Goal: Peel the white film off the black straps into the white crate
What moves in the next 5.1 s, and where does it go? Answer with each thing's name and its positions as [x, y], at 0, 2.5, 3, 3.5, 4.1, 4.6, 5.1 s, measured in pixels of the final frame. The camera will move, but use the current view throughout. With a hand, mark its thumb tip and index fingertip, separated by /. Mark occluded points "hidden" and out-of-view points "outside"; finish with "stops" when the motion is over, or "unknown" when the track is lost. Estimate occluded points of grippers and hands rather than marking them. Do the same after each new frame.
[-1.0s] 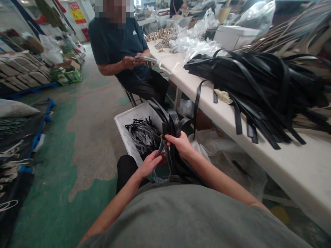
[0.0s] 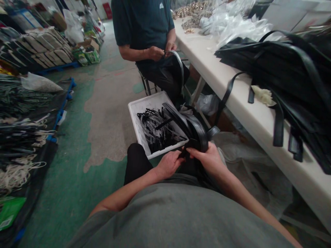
bundle of black straps: [197, 136] hidden outside [237, 154] [177, 145] [179, 141] [182, 136]
translucent white film strip: hidden hidden [222, 164] [186, 144] [154, 124] [161, 137] [163, 138]
left hand: [183, 157]/[186, 159] [234, 170]/[232, 164] [221, 161]/[218, 164] [178, 136]/[176, 138] [149, 104]/[150, 111] [169, 141]/[169, 141] [156, 155]/[158, 151]

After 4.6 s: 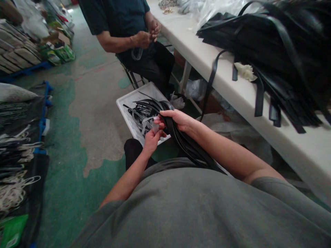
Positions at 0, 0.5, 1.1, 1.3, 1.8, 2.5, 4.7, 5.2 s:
bundle of black straps: [172, 127] [175, 122] [170, 124] [174, 122] [190, 129] [184, 131] hidden hidden
translucent white film strip: [154, 127] [156, 128] [158, 132] [154, 129] [147, 130] [145, 132] hidden [144, 134]
left hand: [162, 129]/[163, 130] [153, 145]/[154, 142] [159, 162]/[159, 163] [150, 145]/[152, 145] [143, 129]/[144, 131] [143, 132]/[149, 130] unknown
right hand: [159, 113]/[158, 117] [165, 106]/[163, 107] [159, 107]/[159, 109] [163, 116]/[163, 116] [185, 135]/[190, 139] [180, 140]/[186, 146] unknown

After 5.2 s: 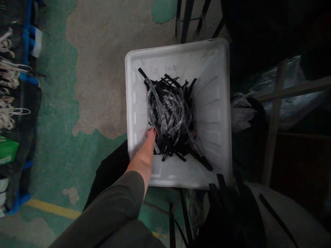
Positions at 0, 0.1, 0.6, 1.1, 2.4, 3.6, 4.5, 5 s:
translucent white film strip: [152, 131] [152, 131] [149, 135] hidden outside outside outside outside
left hand: [152, 126]/[154, 127] [152, 126]/[154, 128] [155, 141]/[156, 136] outside outside outside outside outside

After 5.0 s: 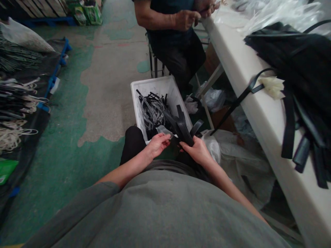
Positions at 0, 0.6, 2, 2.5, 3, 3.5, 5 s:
bundle of black straps: [185, 132] [187, 135] [206, 152] [193, 142] [193, 147] [201, 128] [191, 160]
translucent white film strip: [164, 131] [165, 131] [162, 133] [178, 140] [180, 149] [173, 157] hidden
single black strap: [175, 139] [176, 141] [162, 133] [180, 138] [181, 144] [177, 152] hidden
left hand: [171, 135]/[167, 136] [168, 133]/[164, 133] [120, 92]/[122, 91] [180, 138]/[182, 131] [182, 142]/[184, 133] [185, 144]/[184, 146] unknown
right hand: [181, 143]/[181, 142] [183, 145]/[184, 145] [201, 164]/[201, 162] [186, 138]/[185, 138] [183, 136]/[183, 137] [191, 136]/[194, 130] [199, 184]/[197, 178]

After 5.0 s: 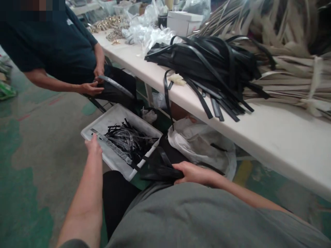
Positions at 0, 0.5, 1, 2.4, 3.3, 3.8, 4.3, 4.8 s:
bundle of black straps: [161, 169] [186, 169] [195, 164] [136, 148] [165, 142] [166, 131] [242, 189] [207, 162]
long black strap: [167, 93] [167, 93] [164, 104] [137, 169] hidden hidden hidden hidden
right hand: [177, 185]/[174, 180] [201, 186]/[199, 185] [210, 179]/[202, 178] [129, 154]/[131, 148] [150, 113]/[144, 114] [144, 93]/[144, 98] [257, 202]/[268, 207] [205, 171]/[207, 178]

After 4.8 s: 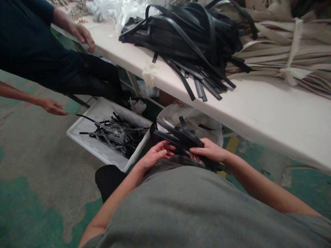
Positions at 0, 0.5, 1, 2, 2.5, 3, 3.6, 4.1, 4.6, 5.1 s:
bundle of black straps: [190, 143] [172, 141] [233, 159] [208, 138] [137, 130] [116, 131] [119, 125] [120, 130] [120, 131] [118, 135]
translucent white film strip: hidden hidden hidden [160, 138] [135, 153] [114, 154] [122, 155] [120, 153] [117, 155] [99, 162]
left hand: [167, 150]/[170, 143] [173, 151]/[170, 151] [187, 133]/[188, 133] [161, 135]/[159, 136] [136, 157]/[136, 150] unknown
right hand: [188, 152]/[192, 158] [178, 157]/[176, 157] [234, 165]/[230, 171] [206, 146]/[200, 149] [129, 139]/[128, 140] [106, 138]/[109, 139] [107, 130]/[110, 131] [106, 133]/[109, 133] [105, 133]/[108, 133] [115, 139]/[115, 139]

